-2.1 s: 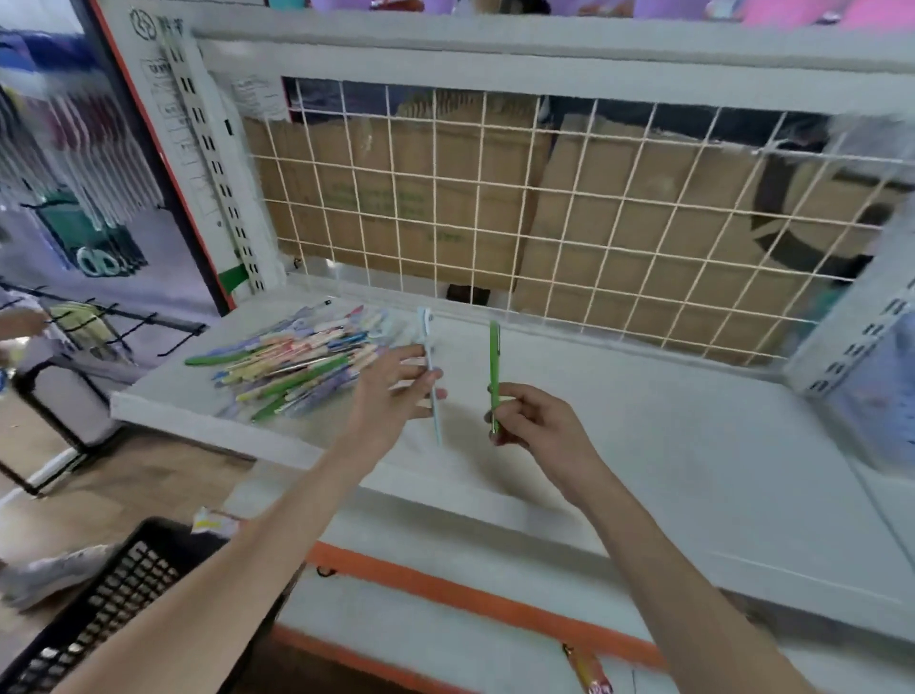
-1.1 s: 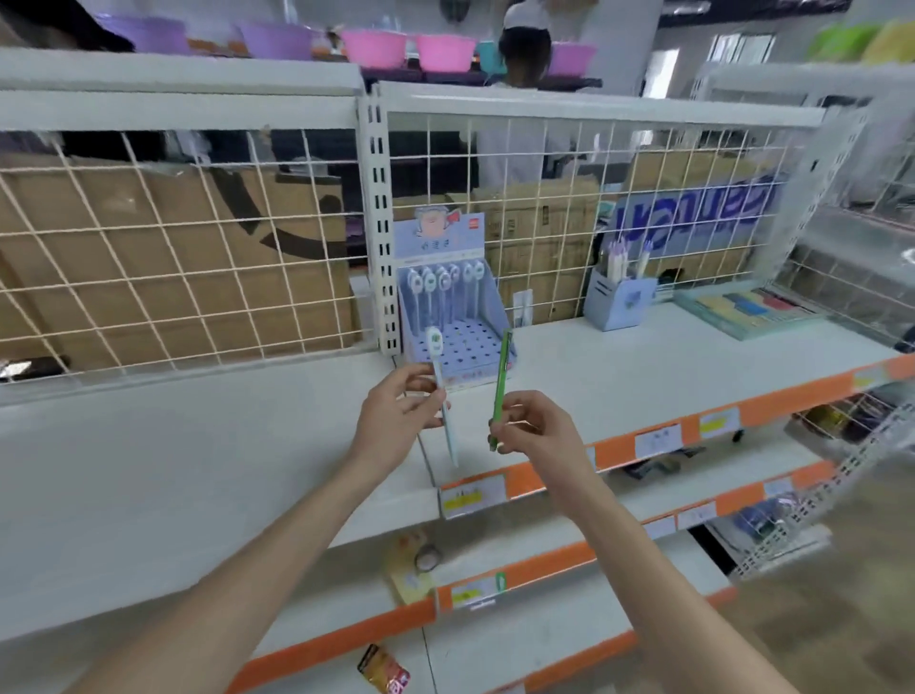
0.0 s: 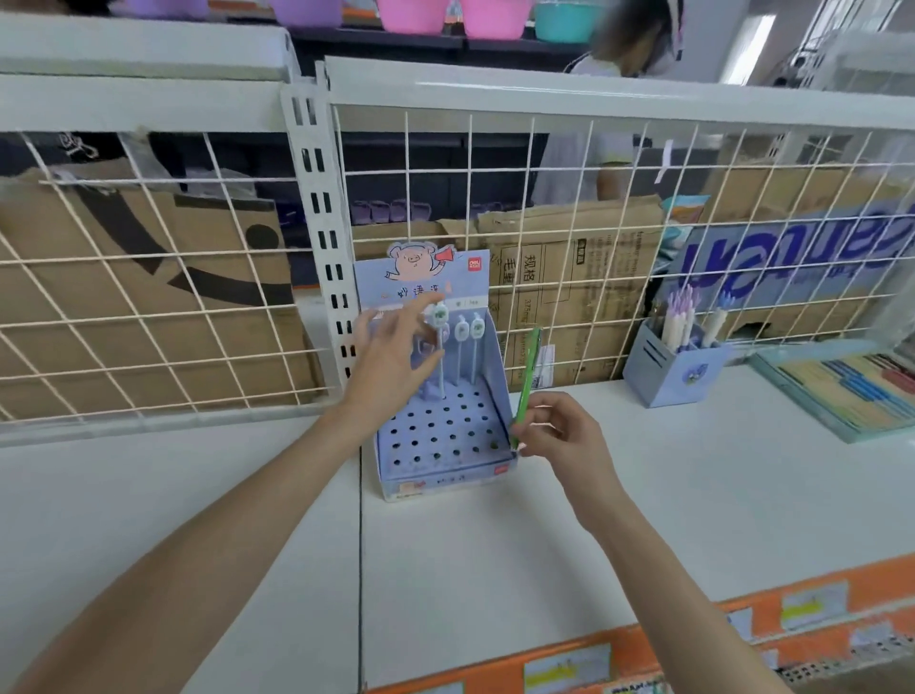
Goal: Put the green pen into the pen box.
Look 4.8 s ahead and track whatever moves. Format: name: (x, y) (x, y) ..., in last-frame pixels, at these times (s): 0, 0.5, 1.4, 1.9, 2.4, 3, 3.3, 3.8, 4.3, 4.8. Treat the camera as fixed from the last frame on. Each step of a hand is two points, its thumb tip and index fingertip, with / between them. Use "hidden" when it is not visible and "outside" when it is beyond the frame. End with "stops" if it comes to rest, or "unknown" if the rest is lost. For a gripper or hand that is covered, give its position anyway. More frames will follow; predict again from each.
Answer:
green pen: (526, 386) (544, 361) (524, 371) (521, 378) (535, 408) (681, 458) (787, 444) (872, 414) (837, 383) (826, 394)
left hand: (442, 347)/(438, 293) (449, 361)/(447, 310) (448, 343)/(442, 329) (444, 346)/(437, 323) (539, 390)/(532, 349) (687, 425)/(690, 389) (789, 408)/(787, 379) (870, 382)/(846, 359) (833, 360)/(822, 342) (821, 373)/(815, 354)
right hand: (516, 435)/(520, 411) (537, 407)/(540, 381) (515, 415)/(518, 391) (513, 421)/(519, 399) (530, 452)/(532, 428) (722, 519)/(731, 493) (875, 522)/(888, 506) outside (909, 443)/(891, 415) (880, 439)/(861, 420)

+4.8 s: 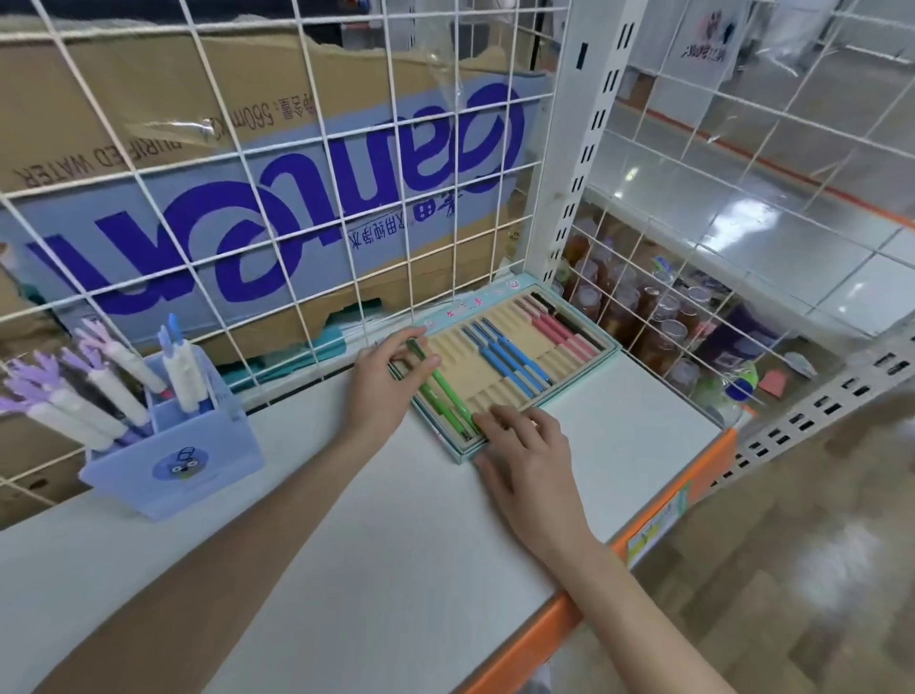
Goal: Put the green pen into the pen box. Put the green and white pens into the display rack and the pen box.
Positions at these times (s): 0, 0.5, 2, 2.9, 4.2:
green pen: (446, 388) (445, 389) (450, 396) (449, 396) (469, 433)
left hand: (437, 360)/(429, 332) (414, 358)/(413, 343) (412, 364)/(419, 353) (411, 365)/(425, 350) outside
right hand: (485, 452)/(478, 419) (488, 457)/(480, 419) (491, 452)/(474, 421) (491, 457)/(475, 422) outside

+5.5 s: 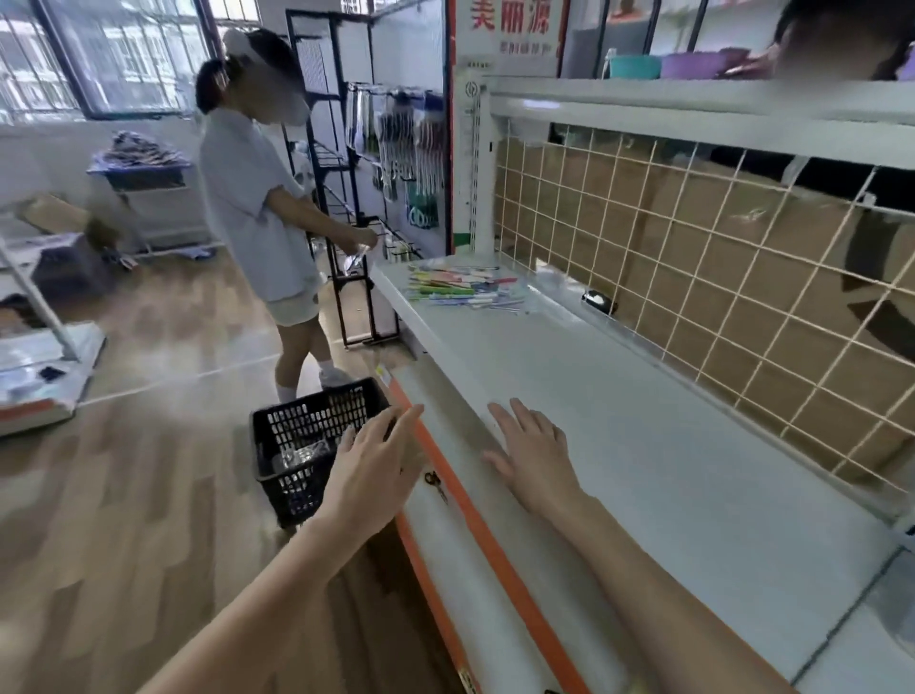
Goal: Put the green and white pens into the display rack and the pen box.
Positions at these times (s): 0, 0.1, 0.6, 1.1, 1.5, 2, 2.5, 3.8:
green pen: (446, 291) (446, 291) (446, 291) (446, 291) (452, 290) (472, 275) (534, 295) outside
white pen with oval top: hidden hidden (510, 313) (510, 313) (509, 323) (530, 312) (586, 328) outside
left hand: (424, 451)/(417, 397) (427, 405)/(422, 359) (441, 323)/(443, 306) (437, 310)/(443, 298) (446, 299)/(446, 294) (472, 287)/(477, 280) (544, 290)/(556, 280) outside
right hand: (487, 445)/(491, 397) (488, 401)/(493, 361) (510, 341)/(516, 322) (521, 315)/(528, 309) (521, 325)/(526, 323) (538, 314)/(550, 307) (606, 321)/(614, 316) outside

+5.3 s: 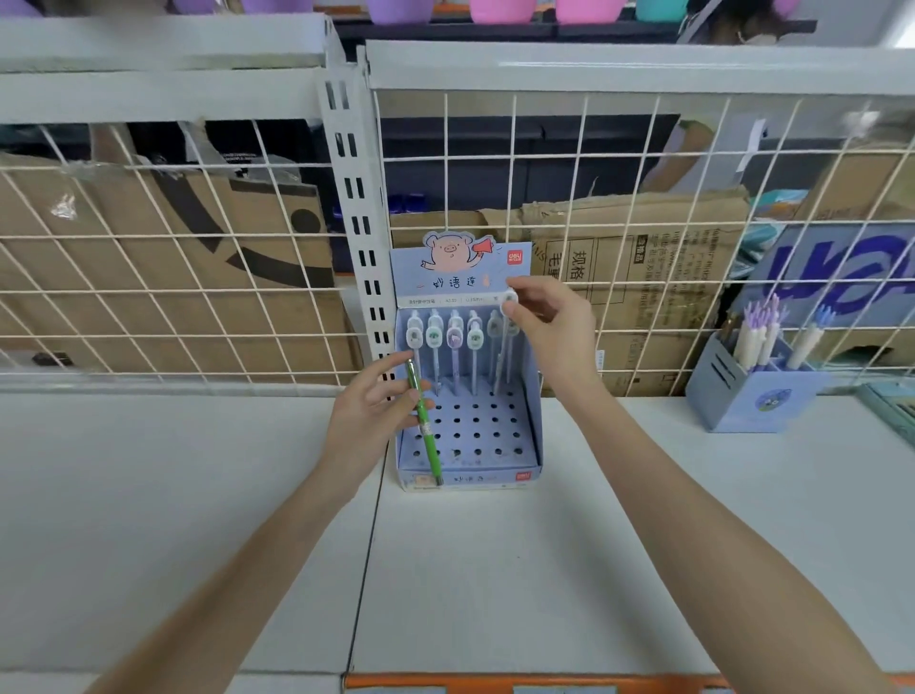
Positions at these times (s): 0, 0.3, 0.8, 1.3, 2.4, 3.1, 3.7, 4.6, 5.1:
green pen: (425, 421) (413, 416) (407, 407) (396, 406) (412, 424) (484, 450) (771, 492) outside outside
left hand: (420, 389)/(418, 352) (409, 385)/(409, 347) (406, 375)/(406, 336) (395, 375)/(392, 336) (407, 392)/(406, 351) (469, 413)/(458, 373) (754, 449)/(751, 415) outside outside
right hand: (509, 305)/(507, 282) (513, 303)/(511, 280) (509, 301)/(507, 281) (500, 309)/(497, 288) (494, 338)/(495, 325) (540, 411)/(536, 378) (854, 594)/(857, 561) outside outside

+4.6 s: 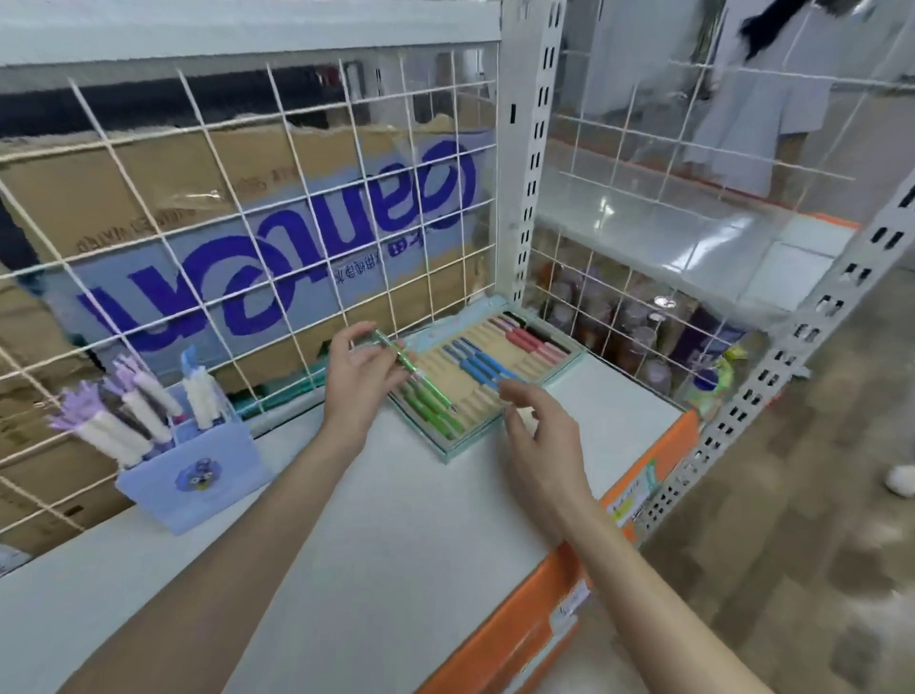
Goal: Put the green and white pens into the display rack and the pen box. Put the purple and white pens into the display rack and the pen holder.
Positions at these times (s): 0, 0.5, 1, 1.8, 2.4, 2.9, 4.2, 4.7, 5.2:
green pen: (415, 372) (438, 381) (440, 389) (443, 398) (444, 401) (443, 398) hidden hidden hidden
left hand: (395, 348)/(376, 329) (426, 354)/(411, 338) (405, 362)/(410, 347) (389, 377)/(412, 358) (392, 377)/(412, 357) (372, 390)/(384, 351) unknown
right hand: (510, 409)/(495, 388) (494, 415)/(473, 399) (484, 422)/(463, 414) (484, 424)/(465, 418) stops

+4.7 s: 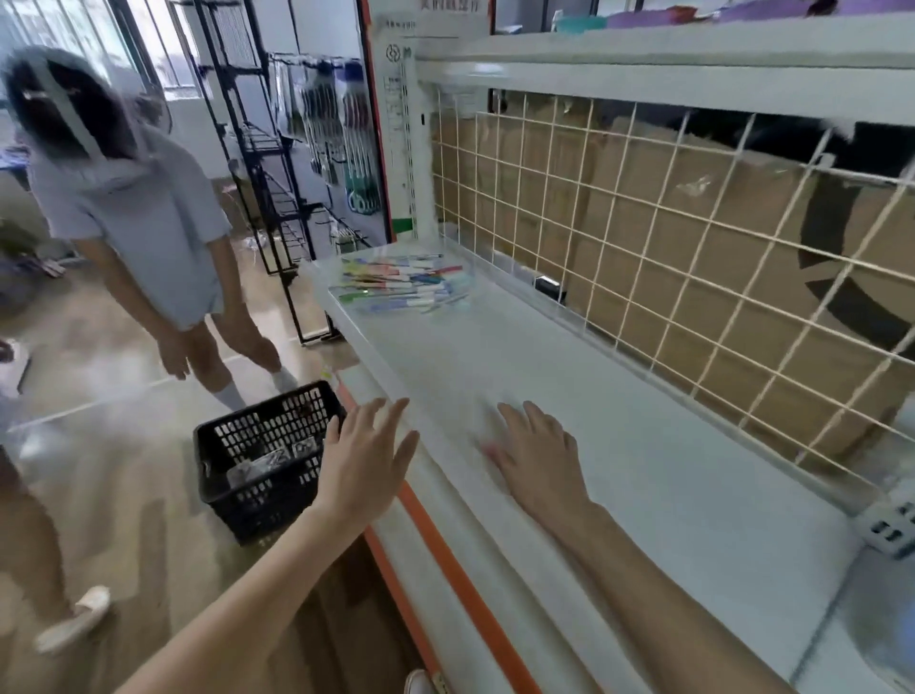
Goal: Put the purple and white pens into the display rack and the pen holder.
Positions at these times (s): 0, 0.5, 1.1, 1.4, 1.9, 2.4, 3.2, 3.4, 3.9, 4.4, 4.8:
purple and white pen with antler top: hidden (408, 294) (416, 292) (412, 281) (422, 249) (467, 281) (744, 514) (843, 567) outside outside outside
white pen with oval top: hidden (446, 293) (439, 297) (445, 298) (444, 272) (486, 294) (880, 634) outside outside outside outside
left hand: (415, 430)/(402, 397) (386, 316)/(392, 294) (404, 299)/(411, 298) (401, 283)/(406, 279) (415, 253)/(419, 253) (468, 278)/(475, 266) (748, 504)/(762, 495) (853, 556)/(872, 551) outside outside outside
right hand: (486, 438)/(499, 404) (463, 321)/(466, 306) (452, 286)/(456, 285) (459, 284)/(462, 291) (455, 273)/(462, 265) (506, 296)/(513, 291) (906, 632)/outside outside outside outside outside

